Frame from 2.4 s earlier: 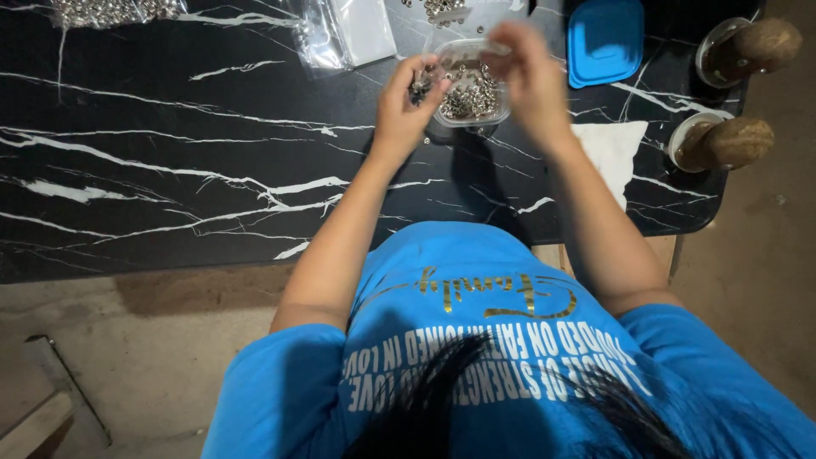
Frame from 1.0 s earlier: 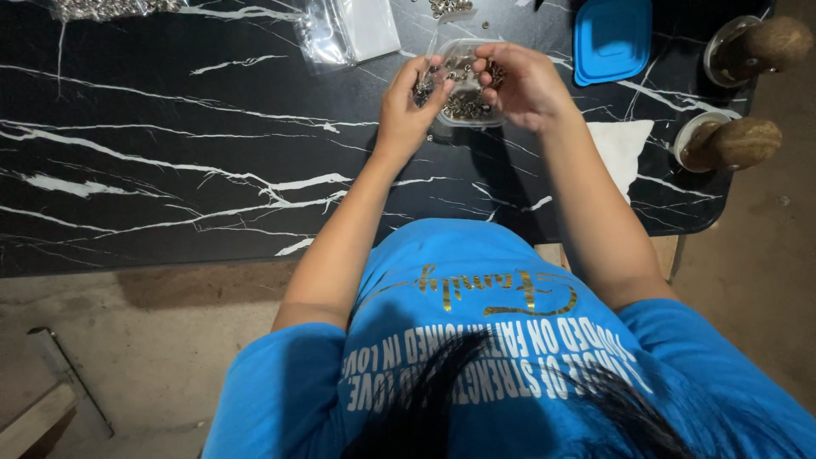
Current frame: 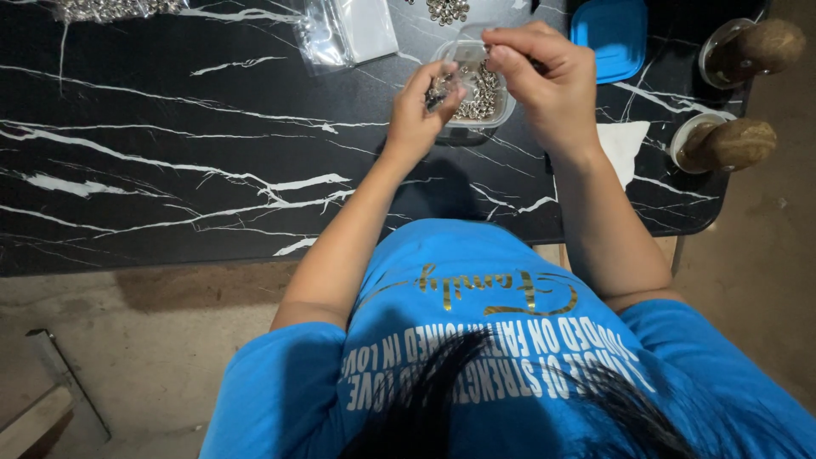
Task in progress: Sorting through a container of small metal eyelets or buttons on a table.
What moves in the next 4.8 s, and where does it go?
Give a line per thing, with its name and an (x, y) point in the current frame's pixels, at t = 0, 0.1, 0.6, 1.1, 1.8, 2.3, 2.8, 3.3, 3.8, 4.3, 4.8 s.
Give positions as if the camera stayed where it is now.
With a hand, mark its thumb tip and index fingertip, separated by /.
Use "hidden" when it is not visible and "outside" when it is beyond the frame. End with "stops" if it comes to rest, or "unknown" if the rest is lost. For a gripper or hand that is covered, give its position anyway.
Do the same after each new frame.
handful of metal eyelets: hidden hidden hidden hidden (533, 55) (529, 55) (525, 55) (520, 54) (520, 55) (517, 49) (513, 42)
right hand: (496, 53)/(489, 37) (487, 54)/(480, 35) (556, 19)/(533, 39) (505, 50)/(491, 44) (545, 37)/(535, 19) (544, 36)/(544, 13) (523, 43)/(518, 10) (531, 44)/(518, 3) (540, 33)/(525, 16) (548, 28)/(526, 54) (532, 25)/(499, 28)

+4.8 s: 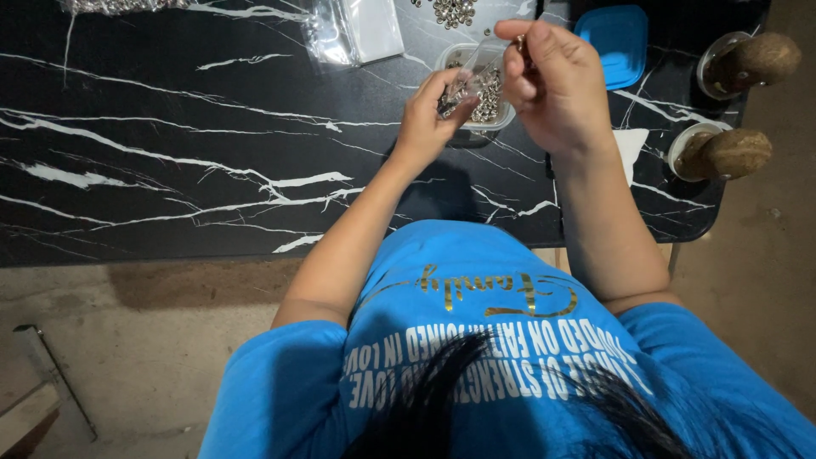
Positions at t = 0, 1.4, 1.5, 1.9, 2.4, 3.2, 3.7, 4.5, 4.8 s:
handful of metal eyelets: (522, 46) (537, 41) (536, 39) (528, 36) (529, 36) (532, 37) hidden hidden hidden
right hand: (541, 29)/(507, 31) (533, 47)/(533, 28) (531, 43)/(532, 27) (525, 40)/(519, 26) (526, 42)/(529, 43) (535, 44)/(523, 26) (523, 51)/(502, 31) (568, 33)/(543, 64) (528, 44)/(509, 48)

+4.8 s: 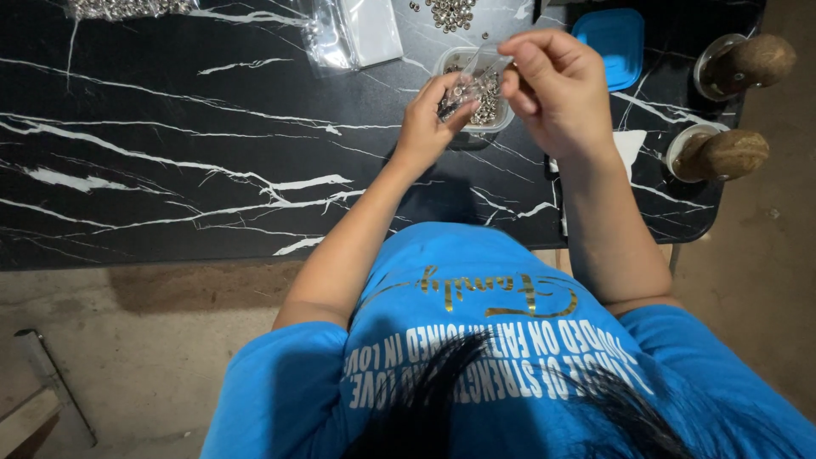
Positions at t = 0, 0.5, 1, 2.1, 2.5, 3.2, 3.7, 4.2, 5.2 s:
small clear plastic bag of eyelets: (462, 91) (463, 91) (455, 89) (460, 82) (457, 85) (459, 80) (463, 81) (466, 80) (485, 82)
handful of metal eyelets: hidden (524, 59) (530, 81) (527, 56) (526, 49) (529, 35) (528, 32) (551, 33) hidden
left hand: (477, 106)/(466, 77) (479, 106)/(467, 77) (468, 107)/(462, 80) (474, 97)/(466, 76) (473, 95)/(462, 72) (473, 92)/(463, 71) (481, 89)/(472, 63) (480, 91)/(475, 61) (501, 92)/(490, 66)
right hand: (527, 46)/(508, 50) (546, 30)/(513, 43) (542, 50)/(524, 49) (536, 63)/(526, 38) (531, 47)/(524, 33) (538, 35)/(521, 17) (545, 27)/(539, 21) outside/(543, 1) (551, 0)/outside

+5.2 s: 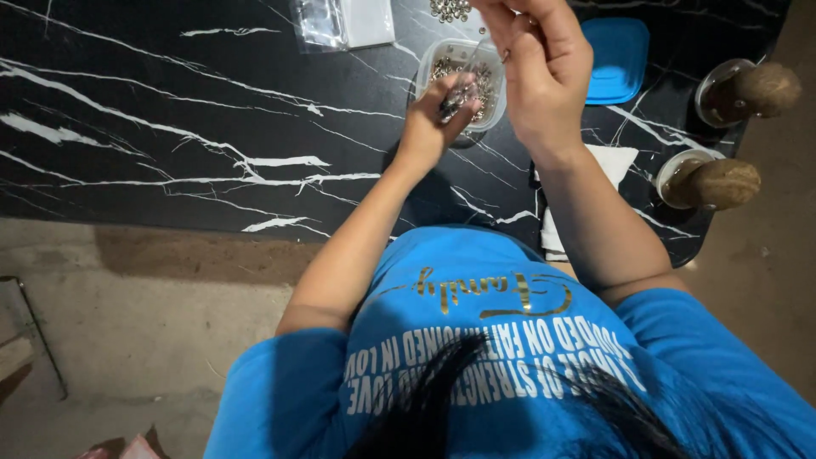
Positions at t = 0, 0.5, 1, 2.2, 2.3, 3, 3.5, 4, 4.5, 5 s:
small clear plastic bag of eyelets: (460, 93) (409, 79) (401, 82) (412, 79) (414, 79) (417, 83) (417, 88) (434, 92) (446, 92) (450, 88)
handful of metal eyelets: hidden hidden hidden (492, 77) (493, 79) (504, 73) (504, 54) (508, 66) (494, 56) (489, 55)
left hand: (476, 105)/(466, 78) (430, 84)/(421, 59) (419, 89)/(408, 66) (430, 90)/(419, 66) (432, 91)/(422, 65) (432, 95)/(421, 68) (435, 96)/(426, 69) (448, 104)/(439, 78) (463, 107)/(454, 77) (463, 107)/(454, 76)
right hand: (518, 30)/outside (503, 35)/(486, 28) (417, 128)/(434, 113) (491, 64)/(477, 46) (486, 60)/(479, 48) (509, 37)/(490, 34) (533, 26)/(485, 35) (524, 35)/(490, 51) (509, 50)/(482, 36) (505, 46)/(494, 46)

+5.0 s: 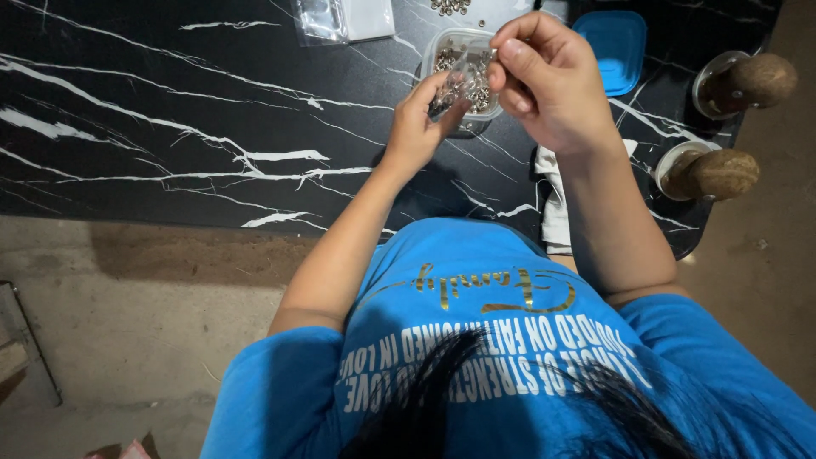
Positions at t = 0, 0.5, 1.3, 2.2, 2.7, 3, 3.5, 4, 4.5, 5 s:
handful of metal eyelets: (496, 54) (524, 63) (531, 63) (530, 49) (530, 45) (497, 67) (502, 64) (507, 64) (514, 66) (521, 67)
right hand: (513, 45)/(501, 44) (527, 44)/(495, 31) (543, 29)/(515, 21) (543, 45)/(516, 24) (519, 53)/(503, 46) (486, 76)/(479, 69) (485, 73)/(483, 70) (519, 62)/(497, 64) (496, 57)/(499, 63) (524, 51)/(500, 44)

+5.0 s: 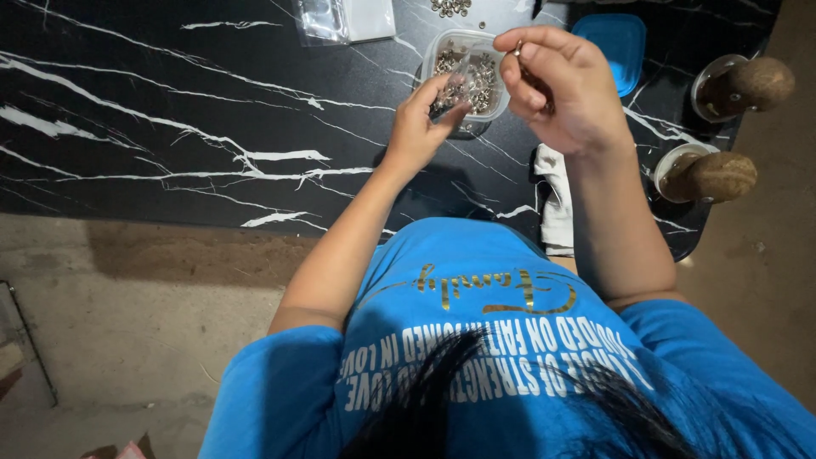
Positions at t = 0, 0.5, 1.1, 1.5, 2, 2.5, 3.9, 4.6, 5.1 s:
small clear plastic bag of eyelets: (454, 88) (455, 89) (454, 89) (456, 89) (457, 89) (456, 89) (457, 90) (420, 81) (437, 87)
handful of metal eyelets: (525, 66) (523, 62) (520, 56) (510, 59) (517, 59) (524, 59) hidden (539, 65) (536, 54)
left hand: (469, 109)/(460, 75) (469, 109)/(460, 76) (470, 107)/(461, 75) (471, 109)/(461, 76) (471, 109)/(462, 76) (472, 108)/(462, 75) (473, 110)/(466, 76) (441, 84)/(432, 68) (458, 95)/(448, 65)
right hand: (529, 51)/(505, 43) (505, 63)/(485, 44) (531, 45)/(521, 34) (520, 38)/(500, 44) (499, 37)/(489, 49) (538, 27)/(497, 30) (517, 59)/(496, 32) (562, 46)/(538, 18) (547, 34)/(537, 18)

